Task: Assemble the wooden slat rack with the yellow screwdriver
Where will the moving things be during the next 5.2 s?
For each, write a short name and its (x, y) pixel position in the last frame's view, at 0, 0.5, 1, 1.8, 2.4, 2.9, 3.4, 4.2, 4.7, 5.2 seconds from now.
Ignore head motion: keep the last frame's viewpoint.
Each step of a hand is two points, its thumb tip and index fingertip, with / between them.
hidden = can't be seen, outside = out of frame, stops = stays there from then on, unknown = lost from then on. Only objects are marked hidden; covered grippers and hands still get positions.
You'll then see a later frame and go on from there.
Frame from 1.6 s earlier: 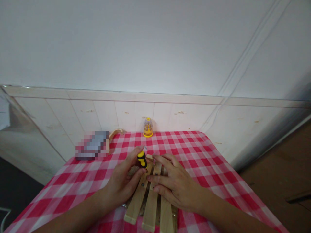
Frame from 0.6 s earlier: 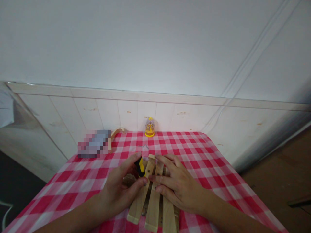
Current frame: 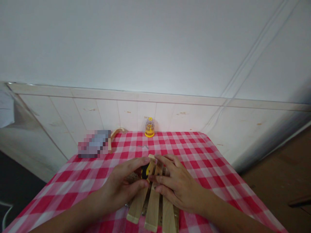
yellow and black screwdriver: (145, 172) (147, 171) (143, 161) (143, 156) (147, 160) (146, 162) (142, 167) (143, 171) (143, 170) (141, 167)
left hand: (144, 182)/(146, 160) (142, 179)/(147, 159) (143, 171)/(140, 146) (147, 166)/(140, 147) (146, 168)/(147, 150) (144, 168)/(147, 150) (145, 178)/(141, 153) (141, 179)/(142, 158) (141, 178)/(141, 156) (145, 178)/(139, 153)

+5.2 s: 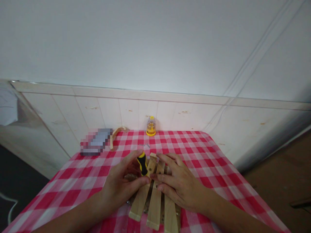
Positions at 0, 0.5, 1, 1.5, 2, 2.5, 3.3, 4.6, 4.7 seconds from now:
yellow and black screwdriver: (143, 165) (144, 166) (145, 168) (144, 168) (144, 166) (145, 165) (147, 168) (152, 152) (150, 153)
left hand: (147, 177)/(141, 151) (144, 177)/(141, 154) (142, 178)/(143, 154) (143, 177)/(145, 152) (145, 176)/(143, 152) (147, 177)/(142, 153) (142, 178)/(144, 155) (156, 162)/(151, 139) (155, 162)/(150, 140)

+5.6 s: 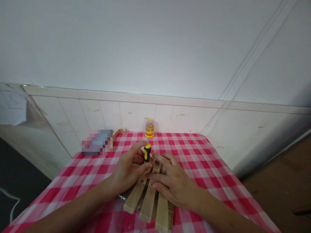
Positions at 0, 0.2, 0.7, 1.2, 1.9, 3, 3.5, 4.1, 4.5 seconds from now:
yellow and black screwdriver: (147, 155) (147, 156) (142, 150) (143, 161) (142, 166) (140, 155) stops
left hand: (150, 163)/(147, 143) (148, 163)/(148, 144) (146, 160)/(141, 138) (144, 171)/(145, 146) (144, 176)/(143, 154) (147, 163)/(145, 157) (149, 167)/(145, 161) (148, 166)/(147, 160) (147, 166)/(148, 162)

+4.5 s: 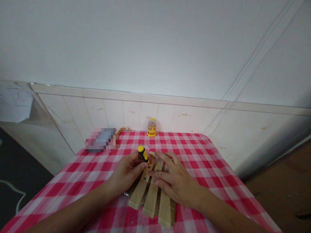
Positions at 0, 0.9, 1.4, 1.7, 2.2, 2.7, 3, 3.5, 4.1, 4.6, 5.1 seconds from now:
yellow and black screwdriver: (143, 155) (141, 160) (141, 165) (142, 163) (142, 154) (144, 140) (151, 149) (147, 154) (149, 155) (143, 153) (143, 160)
left hand: (149, 164)/(151, 160) (149, 173)/(145, 166) (149, 176)/(148, 169) (148, 173)/(150, 172) (146, 165)/(139, 140) (152, 152)/(144, 127) (154, 158)/(152, 141) (151, 162)/(148, 145) (149, 162)/(149, 146) (147, 163)/(142, 141) (146, 168)/(145, 147)

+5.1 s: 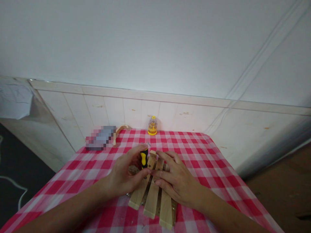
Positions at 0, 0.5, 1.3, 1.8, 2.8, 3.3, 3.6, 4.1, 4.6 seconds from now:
yellow and black screwdriver: (144, 159) (146, 163) (145, 155) (146, 151) (149, 153) (148, 152) (145, 157) (144, 159) (146, 162)
left hand: (147, 167)/(146, 146) (148, 171)/(150, 152) (147, 165)/(146, 142) (149, 161)/(146, 140) (149, 161)/(151, 139) (147, 160)/(147, 137) (148, 165)/(148, 144) (148, 166)/(147, 146) (148, 168)/(150, 150)

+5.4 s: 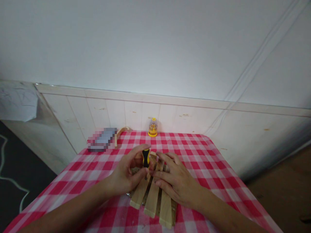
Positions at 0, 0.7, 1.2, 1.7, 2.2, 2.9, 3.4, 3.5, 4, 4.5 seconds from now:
yellow and black screwdriver: (146, 159) (146, 152) (148, 154) (148, 154) (144, 159) (145, 163) (145, 161) (146, 164) (148, 163) (150, 162)
left hand: (149, 166)/(150, 146) (151, 162)/(145, 143) (150, 162)/(148, 141) (147, 161)/(147, 141) (145, 166)/(146, 145) (148, 168)/(148, 150) (147, 167)/(148, 149) (149, 171)/(150, 153) (148, 171)/(153, 152) (144, 169)/(154, 148)

